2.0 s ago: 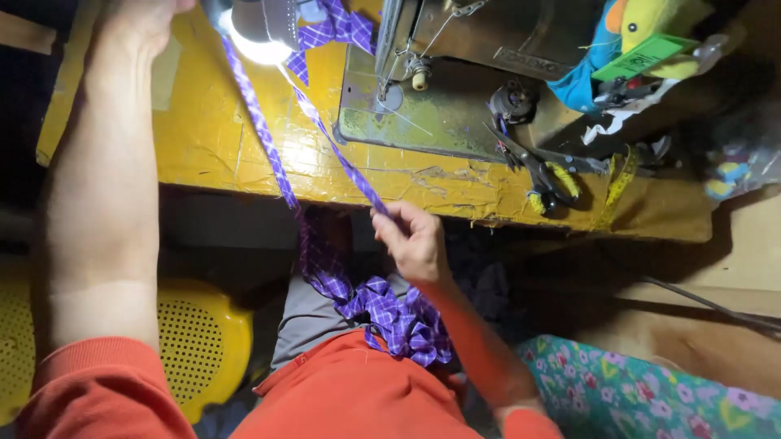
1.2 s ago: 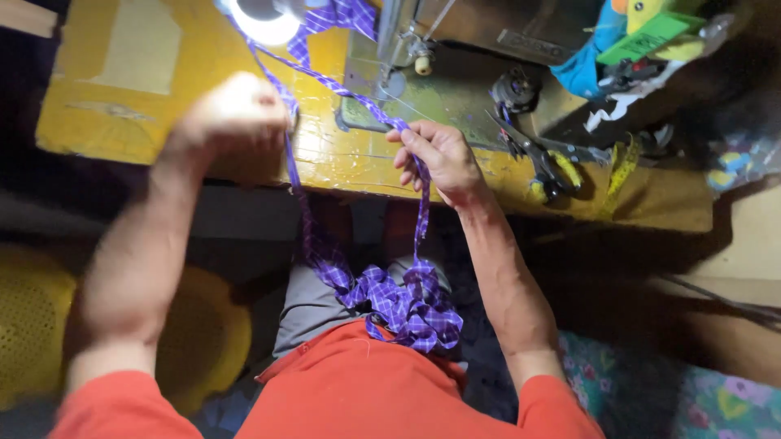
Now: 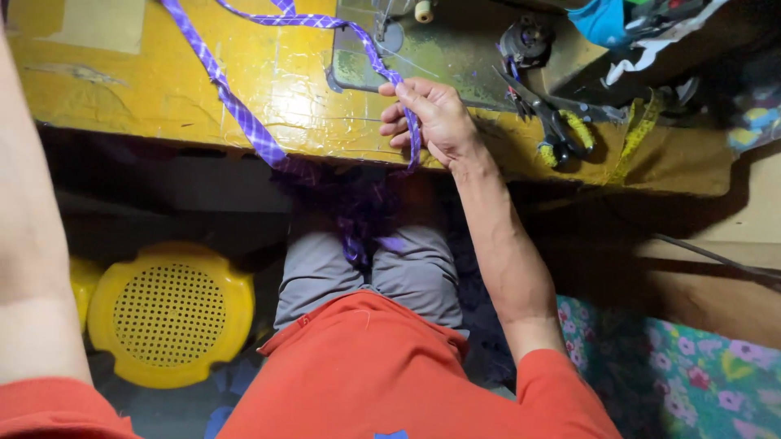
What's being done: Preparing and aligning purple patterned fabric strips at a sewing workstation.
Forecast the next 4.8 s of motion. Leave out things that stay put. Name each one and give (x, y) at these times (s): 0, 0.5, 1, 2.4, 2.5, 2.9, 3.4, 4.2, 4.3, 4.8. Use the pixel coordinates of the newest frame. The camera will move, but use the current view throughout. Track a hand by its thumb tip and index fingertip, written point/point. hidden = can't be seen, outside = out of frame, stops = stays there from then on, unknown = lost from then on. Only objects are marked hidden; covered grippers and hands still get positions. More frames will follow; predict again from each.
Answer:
long purple plaid fabric strip: (376, 61) (373, 57) (360, 42) (413, 145) (417, 144) (400, 118) (400, 105) (397, 101) stops
left hand: outside/(159, 2) (241, 108)/(235, 83) (198, 25)/(189, 28) (356, 27)/(345, 22) (367, 32)/(359, 25) (368, 41)/(370, 19) (379, 25)/(371, 28) (376, 30)/(371, 21) stops
right hand: (396, 86)/(381, 90) (395, 85)/(381, 89) (373, 84)/(359, 77) (461, 233)/(457, 228) (457, 233)/(458, 221) (449, 157)/(453, 142) outside outside outside outside

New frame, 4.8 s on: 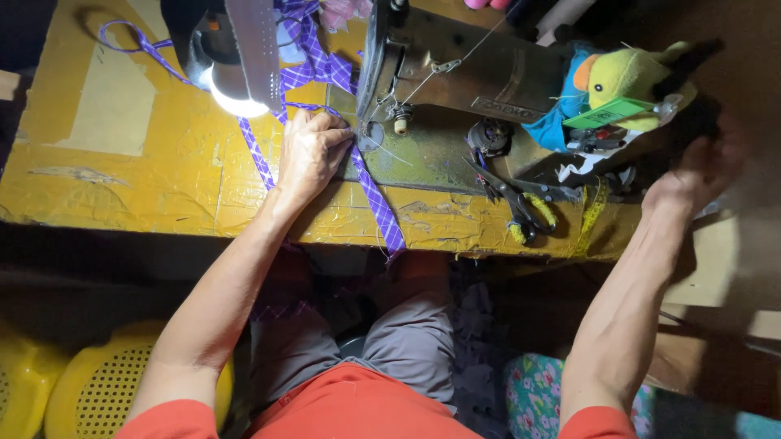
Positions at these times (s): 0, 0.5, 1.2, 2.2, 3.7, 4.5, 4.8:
long purple plaid fabric strip: (372, 193) (371, 195) (361, 175) (362, 157) (370, 197) (370, 197) (366, 182)
left hand: (354, 138)/(352, 131) (350, 140)/(348, 131) (342, 145)/(347, 141) (348, 131)/(360, 120) (355, 211)/(356, 209) (344, 204)/(350, 200) (344, 178)/(356, 169)
right hand: (699, 136)/(729, 119) (675, 153)/(694, 145) (363, 192)/(361, 169) (352, 183)/(358, 158) (394, 211)/(390, 202) (387, 214)/(391, 206) (370, 209)/(375, 198)

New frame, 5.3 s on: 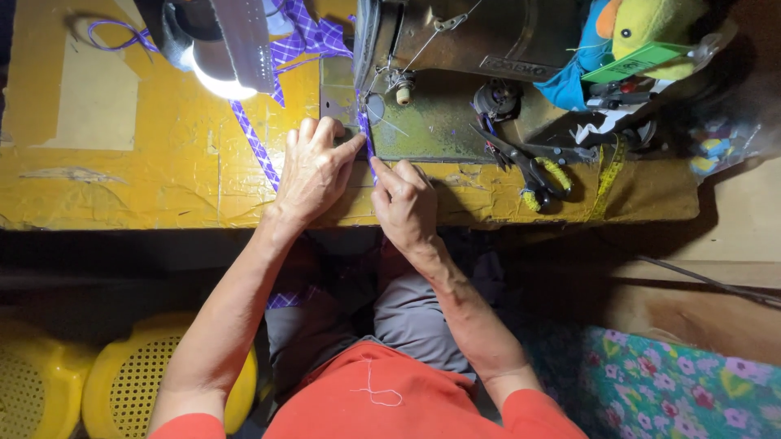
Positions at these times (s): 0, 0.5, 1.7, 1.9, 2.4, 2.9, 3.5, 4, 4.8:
long purple plaid fabric strip: (369, 146) (368, 142) (366, 129) (365, 127) (369, 154) (371, 155) (371, 150) (368, 148) (365, 138)
left hand: (350, 152)/(363, 139) (349, 149)/(361, 137) (348, 131)/(359, 130) (354, 135)/(356, 126) (335, 124)/(363, 127) (339, 131)/(355, 137) (343, 135)/(361, 139) (341, 146)/(364, 132) (339, 139)/(363, 120)
right hand: (382, 182)/(373, 160) (383, 183)/(371, 163) (379, 168)/(364, 153) (378, 163)/(364, 149) (378, 179)/(384, 163) (380, 192)/(381, 172) (382, 195)/(375, 170) (379, 198)/(372, 169) (379, 179)/(369, 150)

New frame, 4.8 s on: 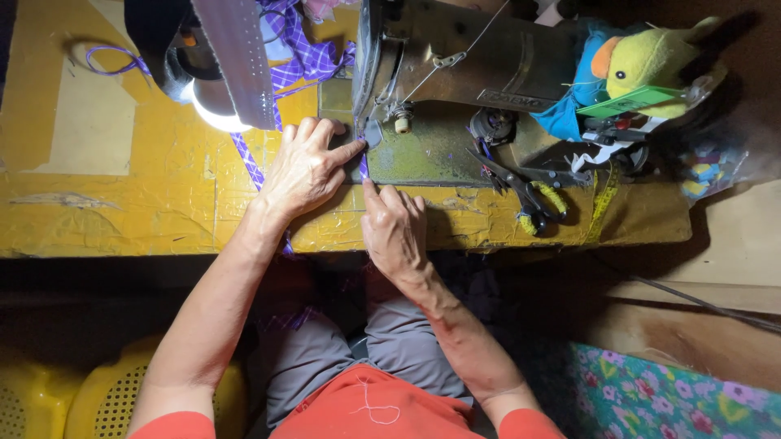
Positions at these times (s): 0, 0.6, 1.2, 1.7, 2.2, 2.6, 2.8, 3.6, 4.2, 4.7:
long purple plaid fabric strip: (364, 165) (366, 180) (368, 177) (370, 179) (371, 175) (366, 174) (368, 173) (363, 162) (359, 147) (362, 148)
left hand: (338, 165)/(361, 146) (337, 167)/(360, 153) (337, 168)/(362, 153) (338, 170)/(367, 159) (338, 169)/(367, 159) (335, 170)/(365, 159) (336, 168)/(368, 156) (333, 162)/(361, 149) (327, 101)/(336, 102) (356, 72)/(354, 67)
right hand: (377, 206)/(367, 178) (370, 207)/(372, 179) (383, 222)/(374, 198) (386, 218)/(379, 194) (392, 218)/(380, 193) (384, 220)/(374, 195) (383, 218)/(375, 193) (376, 204)/(368, 175) (372, 189)/(365, 164) (373, 188)/(368, 159)

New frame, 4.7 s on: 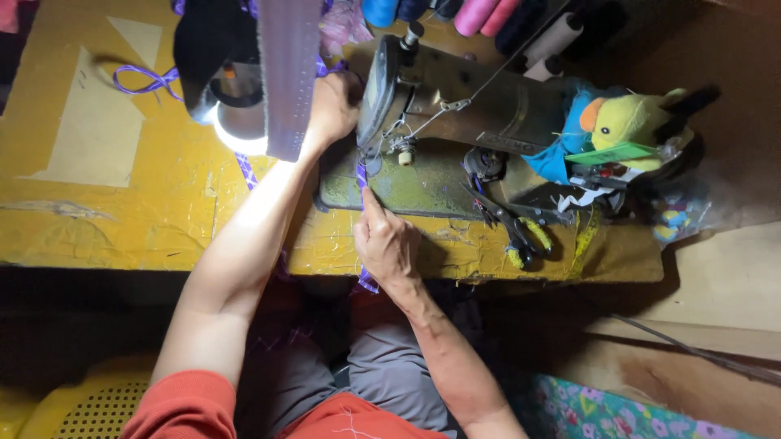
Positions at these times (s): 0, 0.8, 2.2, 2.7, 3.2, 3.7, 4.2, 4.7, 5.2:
long purple plaid fabric strip: (362, 176) (362, 170) (361, 170) (369, 217) (373, 221) (371, 211) (373, 206) stops
left hand: (361, 105)/(359, 100) (291, 105)/(293, 98) (269, 74)/(269, 47) (340, 180)/(339, 178) (355, 264)/(357, 245) (342, 384)/(335, 391) (353, 249)/(359, 246) (346, 229)/(366, 220) (347, 204)/(365, 187)
right hand: (372, 214)/(369, 187) (371, 211)/(366, 188) (371, 210)/(365, 187) (371, 245)/(376, 220) (378, 253)/(380, 227) (382, 252)/(382, 226) (388, 249)/(380, 223) (386, 252)/(376, 220) (385, 252)/(375, 219)

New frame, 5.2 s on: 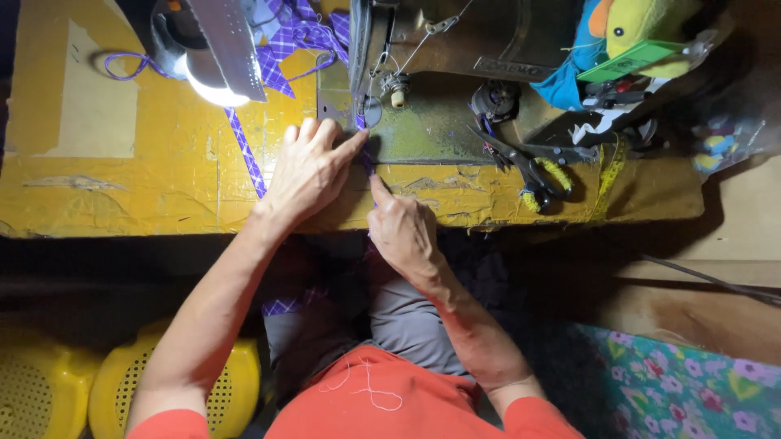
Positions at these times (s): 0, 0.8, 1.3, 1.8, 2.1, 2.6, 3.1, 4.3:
long purple plaid fabric strip: (366, 156) (366, 150) (364, 143) (363, 130) (361, 124) (359, 126) (364, 149) (364, 145)
left hand: (344, 160)/(361, 140) (334, 142)/(361, 127) (337, 137)/(361, 131) (333, 134)/(355, 127) (322, 133)/(342, 116) (318, 133)/(335, 114) (335, 151)/(351, 151) (336, 151)/(361, 136)
right hand: (386, 207)/(374, 173) (381, 194)/(371, 163) (377, 185)/(367, 155) (375, 169)/(366, 141) (373, 160)/(365, 132) (368, 147)/(360, 124) (373, 182)/(372, 159) (376, 181)/(366, 156)

